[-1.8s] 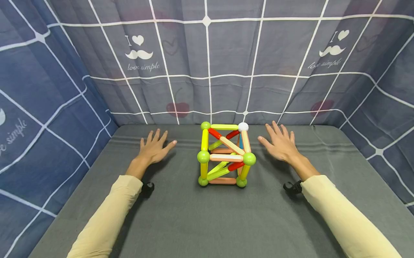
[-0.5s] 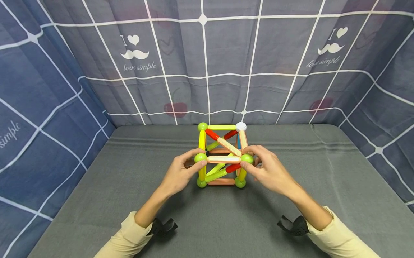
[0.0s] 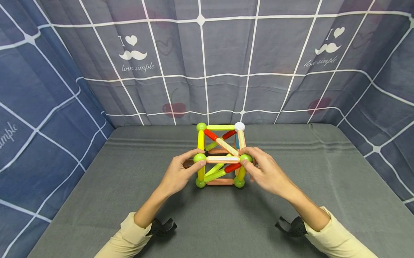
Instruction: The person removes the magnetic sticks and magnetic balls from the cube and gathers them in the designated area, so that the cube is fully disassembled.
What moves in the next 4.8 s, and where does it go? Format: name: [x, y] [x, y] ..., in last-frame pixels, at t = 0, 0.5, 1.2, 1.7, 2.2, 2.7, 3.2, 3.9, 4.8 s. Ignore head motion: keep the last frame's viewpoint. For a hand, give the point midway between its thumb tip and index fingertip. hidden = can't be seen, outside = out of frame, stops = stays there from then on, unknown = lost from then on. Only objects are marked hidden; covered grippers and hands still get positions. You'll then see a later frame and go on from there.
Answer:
green magnetic ball: [245, 160] [246, 160] [248, 160] [255, 156] [275, 157] [277, 162] [276, 180] [274, 184] [275, 177]
short red magnetic stick: [232, 168] [233, 166] [233, 163] [239, 160] [257, 157] [265, 161] [268, 172] [269, 174] [270, 180]
right hand: [238, 159] [241, 162] [242, 158] [250, 152] [272, 155] [273, 161] [270, 180] [269, 187] [269, 177]

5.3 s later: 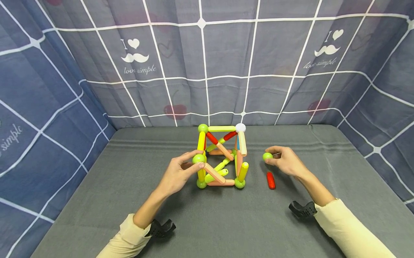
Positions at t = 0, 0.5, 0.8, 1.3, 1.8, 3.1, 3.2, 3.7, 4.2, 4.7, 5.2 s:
long yellow magnetic stick: [243, 171] [243, 171] [243, 171] [243, 171] [243, 171] [244, 172] [245, 173] [255, 180] [270, 183] [276, 207] [280, 211]
right hand: [266, 157] [263, 155] [264, 155] [263, 154] [241, 175] [240, 178] [241, 179] [251, 177] [265, 178] [269, 201] [270, 204]

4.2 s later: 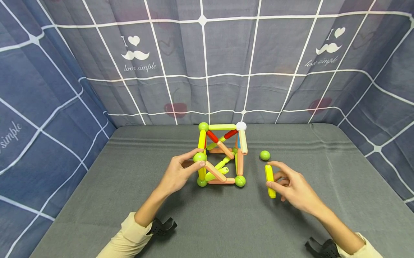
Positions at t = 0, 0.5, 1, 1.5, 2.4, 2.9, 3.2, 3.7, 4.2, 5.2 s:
long yellow magnetic stick: [270, 181] [276, 205] [280, 210] stops
long peach magnetic stick: [243, 142] [243, 142] [243, 142] [243, 142] [243, 142] [241, 142] [241, 144] [245, 153] [252, 165] [284, 198]
right hand: [266, 177] [270, 200] [271, 203] [271, 202] [246, 148] [238, 141] [240, 144] [244, 149] [249, 161] [278, 191]

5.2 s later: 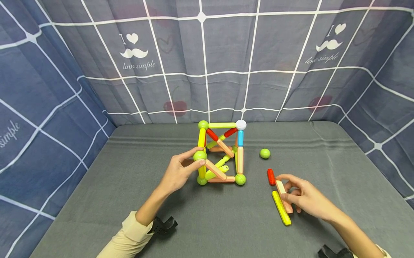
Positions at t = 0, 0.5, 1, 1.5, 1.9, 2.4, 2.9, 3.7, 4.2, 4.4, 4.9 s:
long peach magnetic stick: [284, 196] [288, 204] [288, 205] [278, 195] stops
right hand: [278, 189] [281, 196] [280, 194] [266, 183] [235, 178] [224, 179] [227, 177] [221, 183] [212, 178] stops

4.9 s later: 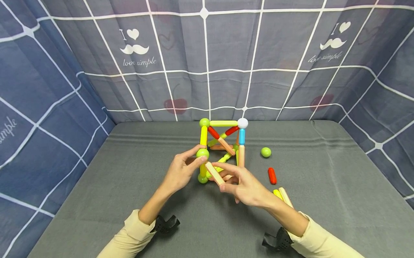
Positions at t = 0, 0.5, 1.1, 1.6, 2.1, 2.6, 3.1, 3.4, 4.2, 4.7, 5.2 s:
long peach magnetic stick: [215, 175] [225, 182] [246, 180] [266, 186] [285, 192] [296, 202] [293, 203] stops
long lime-green magnetic stick: [210, 174] [210, 174] [210, 174] [210, 174] [210, 174] [210, 174] [210, 174] [210, 174] [210, 174] [215, 172] [219, 173]
right hand: [212, 179] [221, 179] [241, 176] [262, 181] [281, 186] [290, 195] [290, 194] [290, 195] [240, 172] [221, 168] [227, 173]

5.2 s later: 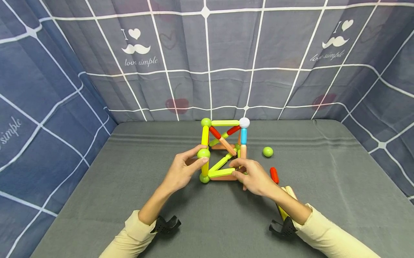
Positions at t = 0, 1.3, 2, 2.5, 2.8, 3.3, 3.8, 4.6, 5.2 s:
long lime-green magnetic stick: [222, 173] [268, 179] [300, 191] [301, 199] [301, 200] [297, 204] [297, 204] [299, 211] [299, 211]
right hand: [229, 173] [272, 169] [295, 175] [293, 186] [294, 188] [292, 194] [292, 192] [250, 140] [244, 136]

